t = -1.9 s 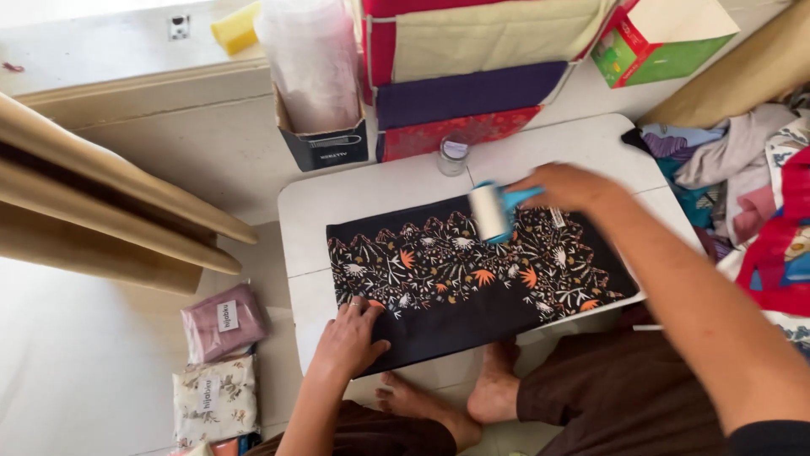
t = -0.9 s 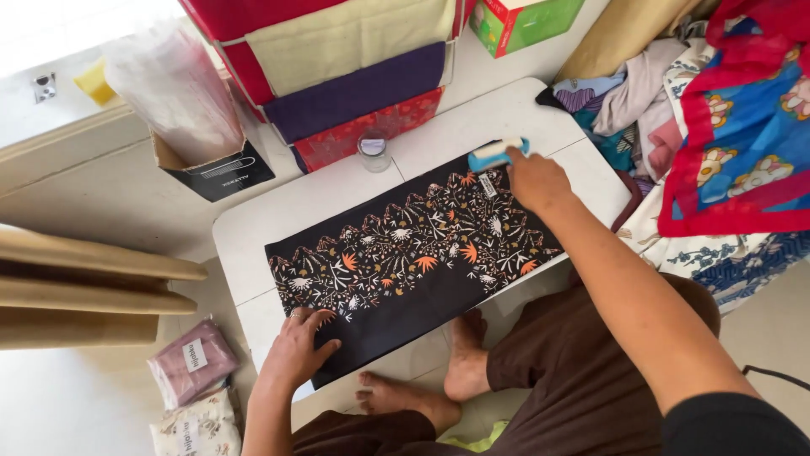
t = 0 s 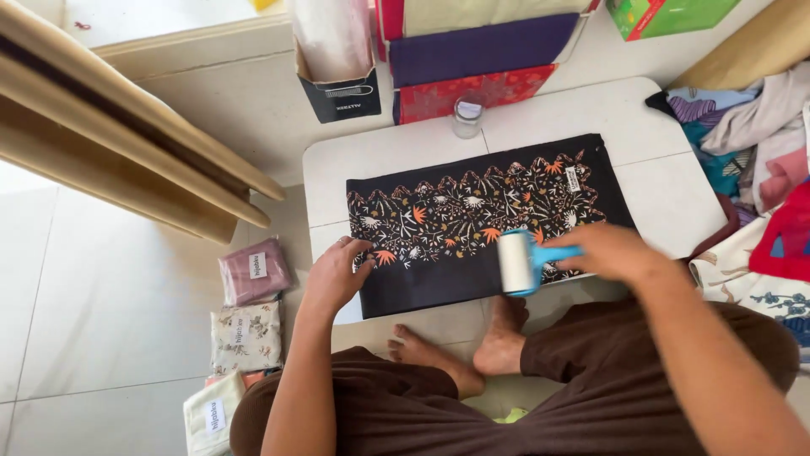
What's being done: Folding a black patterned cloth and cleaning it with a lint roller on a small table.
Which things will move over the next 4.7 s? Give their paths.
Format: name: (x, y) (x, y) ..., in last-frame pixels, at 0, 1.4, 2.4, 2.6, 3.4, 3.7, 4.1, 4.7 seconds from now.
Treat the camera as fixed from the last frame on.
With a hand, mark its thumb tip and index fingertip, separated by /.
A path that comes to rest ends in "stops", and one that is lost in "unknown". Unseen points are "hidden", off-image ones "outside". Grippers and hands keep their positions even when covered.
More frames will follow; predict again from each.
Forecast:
blue lint roller: (530, 260) (498, 229) (659, 198) (629, 196) (389, 203) (516, 164) (633, 148) (565, 142)
left hand: (373, 262)/(370, 248) (363, 254)/(358, 239) (374, 288)/(368, 272) (378, 282)/(371, 270) (407, 304)/(404, 286) (405, 301)/(402, 285) (396, 291)/(395, 279) (393, 290)/(394, 278)
right hand: (560, 265)/(543, 248) (510, 234)/(509, 220) (674, 196)/(685, 185) (655, 204)/(651, 185) (404, 196)/(394, 187) (534, 158)/(524, 149) (656, 146)/(656, 134) (573, 153)/(579, 141)

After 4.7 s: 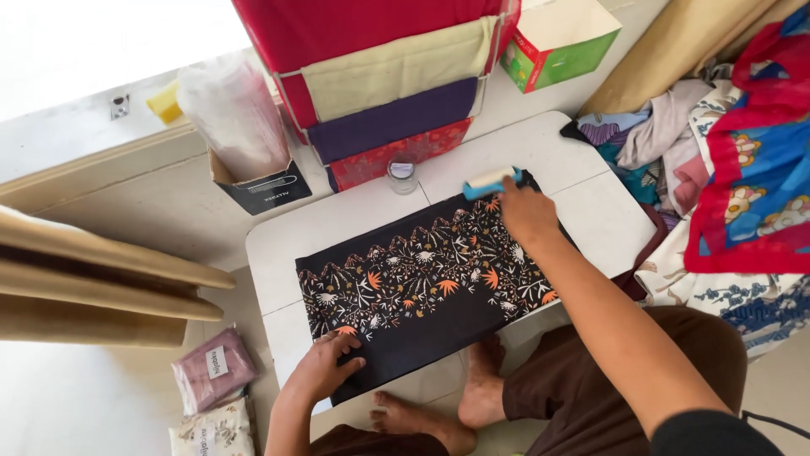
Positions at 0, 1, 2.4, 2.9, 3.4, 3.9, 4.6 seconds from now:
black floral patterned cloth: (437, 281) (437, 281) (437, 281) (437, 281) (437, 281) (475, 323) (425, 264)
blue lint roller: (496, 185) (511, 176) (567, 38) (584, 45) stops
left hand: (360, 361)/(359, 347) (361, 359)/(358, 340) (361, 330)/(361, 325) (355, 379)/(355, 365) (343, 359)/(345, 349) (278, 374)/(288, 361) (286, 247)/(274, 230)
right hand: (504, 195)/(508, 181) (522, 183)/(524, 170) (572, 48)/(599, 5) (549, 327)/(535, 283) (557, 290)/(545, 286) (626, 229)/(605, 216) (489, 163)/(480, 149)

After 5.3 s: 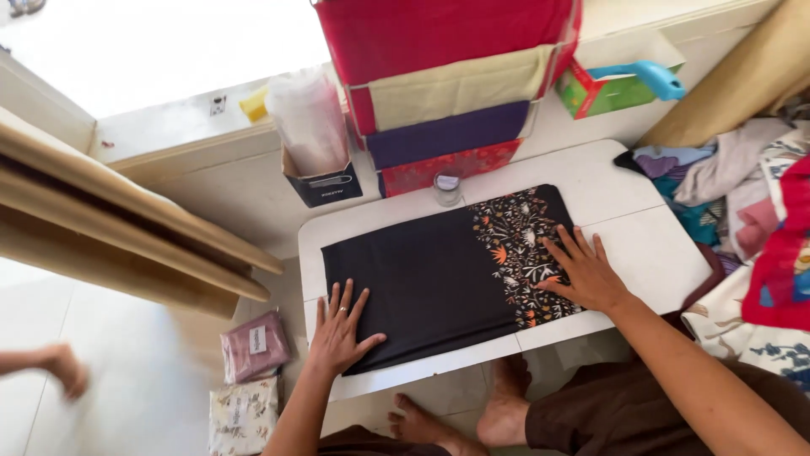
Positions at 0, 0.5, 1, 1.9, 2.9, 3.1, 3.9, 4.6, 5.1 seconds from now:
blue lint roller: (642, 76) (642, 76) (596, 128) (541, 192) (527, 297) (419, 322) (573, 285) (533, 267) (347, 323)
left hand: (386, 337)/(365, 291) (379, 343)/(370, 301) (404, 324)/(395, 282) (381, 332)/(372, 314) (348, 372)/(347, 352) (336, 347)/(336, 328) (359, 368)/(360, 355) (364, 384)/(363, 370) (393, 398)/(397, 369)
right hand: (539, 286)/(543, 239) (637, 77)/(667, 28) unknown

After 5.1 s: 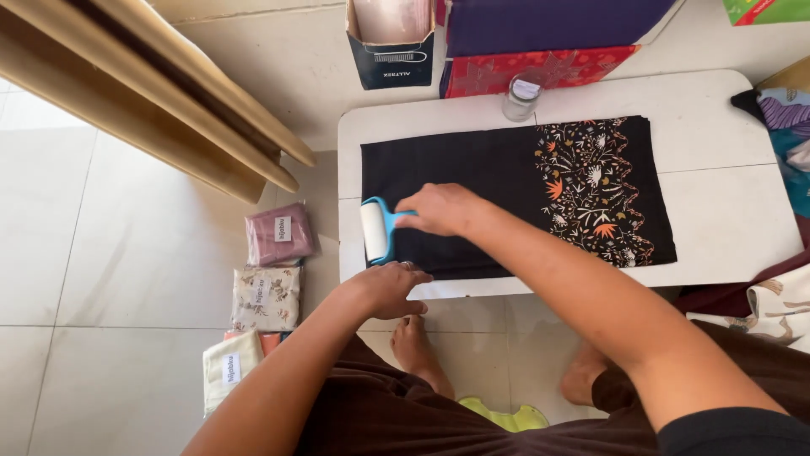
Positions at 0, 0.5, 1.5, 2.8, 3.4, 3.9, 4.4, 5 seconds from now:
blue lint roller: (383, 228) (570, 193) (426, 178) (394, 163) (554, 149) (662, 148) outside outside
left hand: (422, 308)/(426, 281) (410, 300)/(410, 273) (392, 287)/(383, 259) (399, 283)/(395, 259) (398, 280)/(395, 256) (392, 273)/(389, 246) (390, 270)/(393, 243) (391, 293)/(398, 262)
right hand: (399, 218)/(400, 215) (591, 184)/(589, 183) (443, 172)/(427, 163) (412, 160)/(396, 149) (574, 140)/(560, 132) (702, 149)/(683, 121) outside (621, 281)/(617, 239)

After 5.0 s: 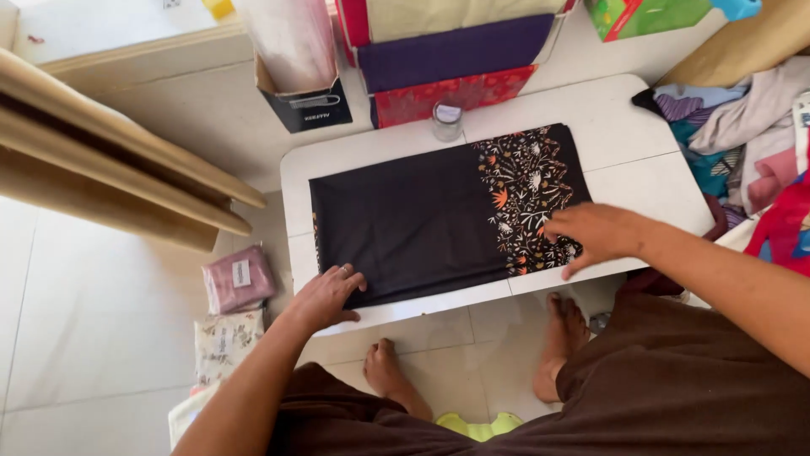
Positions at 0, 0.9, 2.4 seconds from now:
black floral patterned cloth: (451, 213) (451, 201) (467, 229)
left hand: (355, 319)/(358, 287) (338, 272)/(342, 263) (324, 246)/(327, 245)
right hand: (567, 277)/(558, 237) (569, 226)/(560, 225) (591, 216)/(582, 203)

